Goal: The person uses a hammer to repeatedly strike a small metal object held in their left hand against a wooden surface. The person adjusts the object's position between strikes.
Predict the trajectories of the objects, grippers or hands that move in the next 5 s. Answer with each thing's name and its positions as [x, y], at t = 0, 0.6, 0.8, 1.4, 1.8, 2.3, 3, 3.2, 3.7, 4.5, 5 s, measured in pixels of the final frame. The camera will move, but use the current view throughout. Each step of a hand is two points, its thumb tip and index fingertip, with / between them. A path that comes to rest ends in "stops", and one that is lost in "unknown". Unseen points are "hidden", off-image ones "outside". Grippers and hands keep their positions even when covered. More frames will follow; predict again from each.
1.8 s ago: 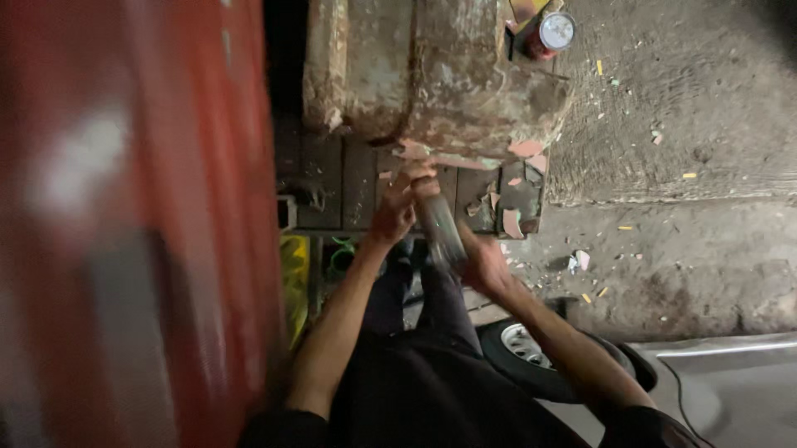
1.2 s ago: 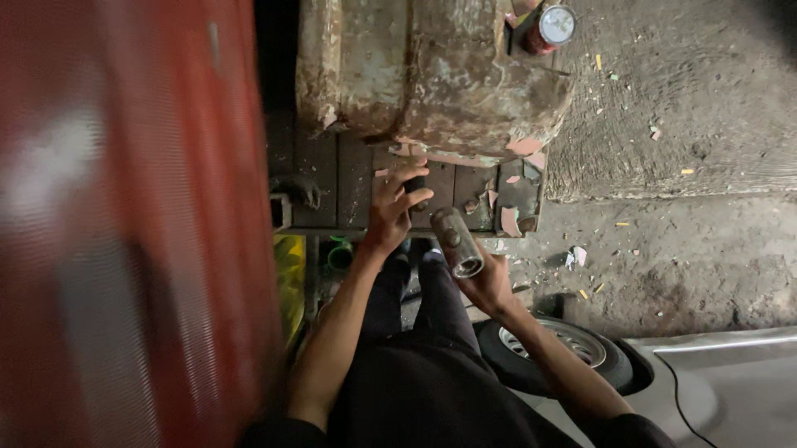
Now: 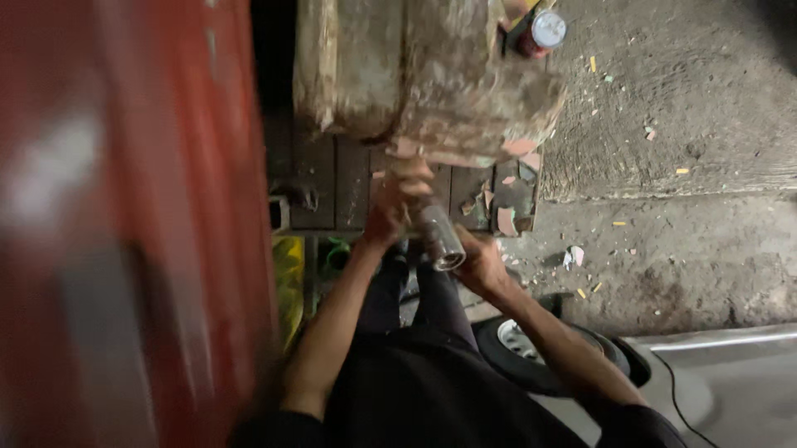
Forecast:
hammer with cylindrical steel head: [440, 236] [462, 317] [466, 305] [461, 283] [446, 235] [453, 247] [459, 261] [488, 333] [452, 249] [462, 306] [456, 251]
dark-handled metal chisel: [412, 183] [430, 188] [425, 187] [420, 180] [404, 180] [424, 190] [426, 186] [425, 185] [418, 194] [426, 184] [416, 185]
left hand: [411, 186]/[427, 187] [424, 197]/[444, 192] [423, 192]/[443, 192] [418, 186]/[434, 184] [401, 183]/[420, 179] [425, 203]/[441, 198] [428, 191]/[442, 192] [419, 193]/[440, 192] [411, 204]/[434, 201] [418, 193]/[439, 191] [414, 199]/[429, 187]
right hand: [451, 270]/[450, 256] [458, 314]/[460, 299] [463, 303]/[460, 286] [449, 288]/[456, 261] [444, 258]/[448, 228] [448, 263]/[454, 238] [454, 281]/[457, 264] [465, 285]/[463, 272] [448, 270]/[452, 243] [453, 304]/[451, 285] [456, 270]/[460, 252]

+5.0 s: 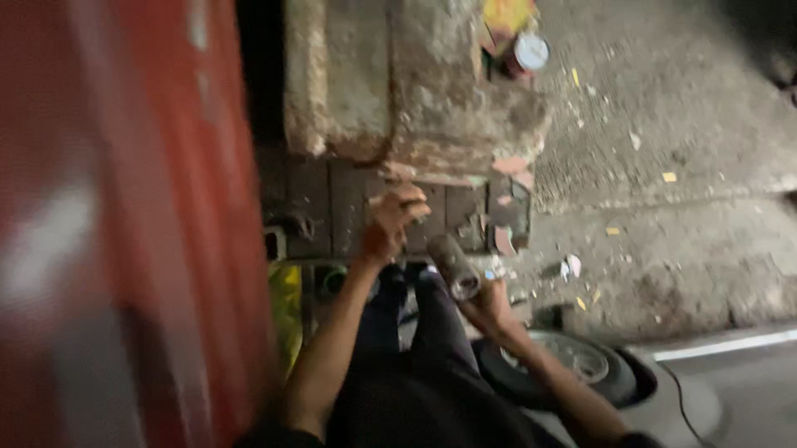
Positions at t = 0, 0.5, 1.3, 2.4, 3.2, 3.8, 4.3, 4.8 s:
hammer with cylindrical steel head: [453, 268] [458, 277] [453, 276] [442, 237] [458, 267] [452, 274] [454, 267] [476, 316]
dark-handled metal chisel: [410, 204] [424, 208] [428, 219] [415, 204] [418, 223] stops
left hand: [408, 218]/[423, 206] [421, 216]/[440, 213] [446, 223]/[440, 215] [418, 207]/[424, 199] [430, 222]/[427, 221] [437, 215]/[431, 213] [429, 229]/[437, 221] [431, 213]/[430, 211]
right hand: [454, 287]/[457, 268] [453, 294]/[458, 288] [443, 295]/[445, 279] [444, 277]/[447, 266] [449, 287]/[455, 283] [445, 292]/[450, 279] [446, 279]/[451, 260] [476, 308]/[466, 291]

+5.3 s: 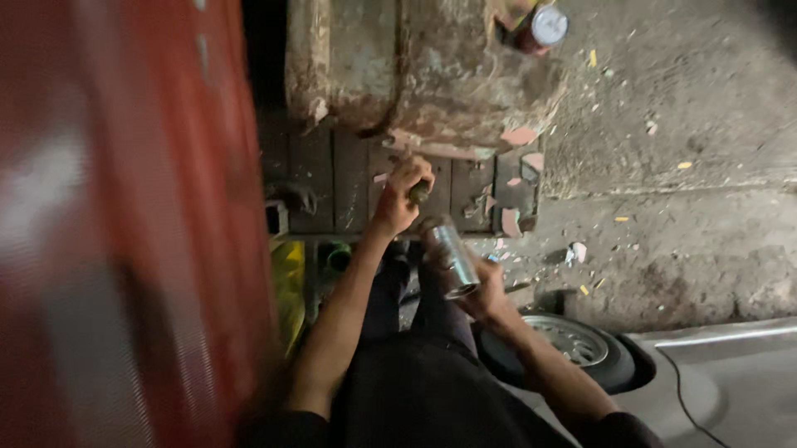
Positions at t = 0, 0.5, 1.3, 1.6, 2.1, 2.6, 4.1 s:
hammer with cylindrical steel head: [450, 258] [457, 267] [460, 278] [440, 221] [455, 254] [474, 289] [486, 293]
dark-handled metal chisel: [418, 188] [425, 198] [426, 194] [413, 179] [429, 195] [431, 189] [436, 193]
left hand: [421, 189]/[424, 184] [434, 197]/[434, 191] [435, 194]/[436, 187] [421, 186]/[418, 182] [443, 200]/[438, 194] [436, 190]/[440, 182] [439, 197]/[442, 188]
right hand: [444, 282]/[445, 261] [449, 277]/[453, 261] [456, 295]/[455, 277] [448, 255]/[454, 257] [441, 268]/[446, 259] [461, 286]/[461, 271] [486, 274]/[473, 279]

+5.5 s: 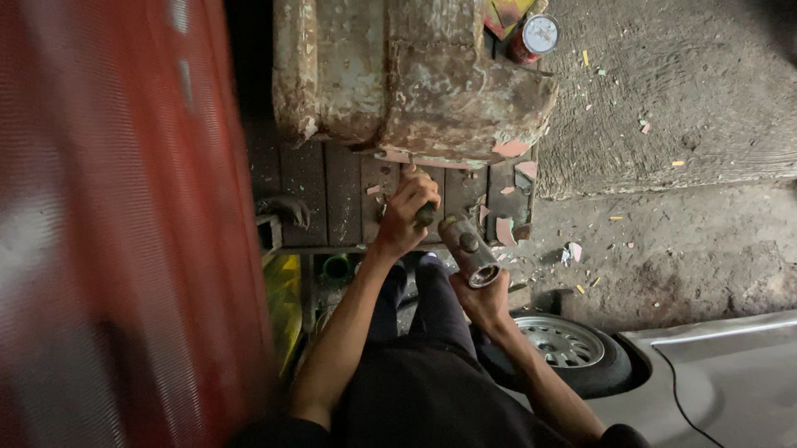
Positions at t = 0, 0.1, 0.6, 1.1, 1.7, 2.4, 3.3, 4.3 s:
hammer with cylindrical steel head: [470, 250] [470, 251] [460, 281] [467, 303] [446, 251] [456, 256] [428, 256] [449, 267]
right hand: [456, 275]/[459, 245] [456, 274]/[461, 243] [456, 288]/[447, 269] [458, 290]/[456, 277] [441, 266]/[445, 249] [442, 279]/[448, 268] [431, 275]/[435, 251] [442, 278]/[443, 269]

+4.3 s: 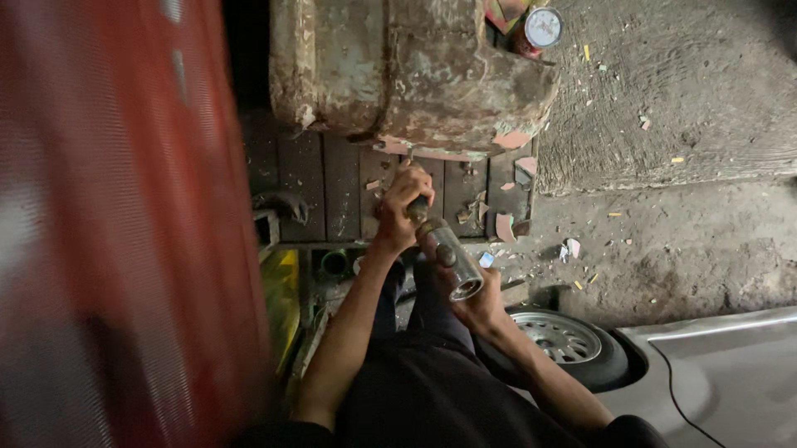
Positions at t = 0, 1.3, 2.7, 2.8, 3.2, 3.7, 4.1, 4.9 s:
hammer with cylindrical steel head: [448, 259] [477, 238] [464, 251] [456, 257] [449, 274] [468, 285] [461, 240] [462, 254]
dark-handled metal chisel: [416, 203] [440, 185] [418, 201] [421, 205] [432, 214] [435, 211] [393, 197] [380, 224]
left hand: [431, 199]/[424, 200] [443, 172]/[442, 177] [436, 185]/[430, 192] [440, 191]/[433, 195] [453, 213]/[441, 210] [453, 200]/[444, 201] [426, 186]/[421, 194] [399, 212]/[390, 223]
right hand: [442, 270]/[442, 261] [453, 246]/[458, 247] [453, 282]/[461, 272] [446, 284]/[451, 266] [438, 305]/[442, 282] [463, 304]/[456, 289] [454, 281]/[471, 286] [455, 279]/[461, 281]

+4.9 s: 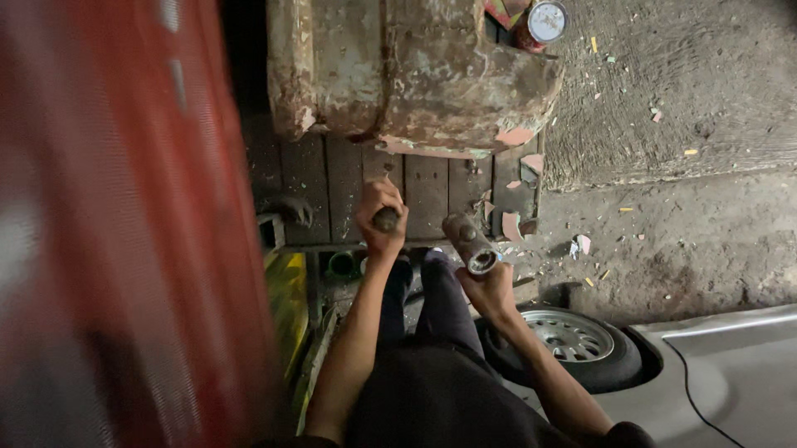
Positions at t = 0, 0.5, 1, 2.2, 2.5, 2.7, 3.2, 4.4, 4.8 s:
hammer with cylindrical steel head: [470, 244] [466, 249] [459, 248] [448, 234] [446, 243] [445, 248] [449, 320] [480, 240] [466, 241]
dark-handled metal chisel: [386, 214] [362, 195] [382, 188] [390, 192] [387, 193] [390, 193] [401, 188] [428, 193] [430, 189]
left hand: [405, 201]/[396, 213] [392, 193]/[370, 192] [405, 183]/[392, 181] [410, 181]/[402, 187] [405, 183]/[398, 187] [406, 181]/[402, 187] [410, 184]/[408, 184] [432, 192]/[437, 189] [437, 188]/[439, 186]
right hand: [462, 269]/[469, 271] [458, 279]/[465, 277] [447, 278]/[455, 267] [449, 269]/[451, 246] [447, 278]/[454, 265] [447, 280]/[451, 268] [431, 311]/[426, 285] [465, 268]/[472, 269] [454, 267]/[460, 259]

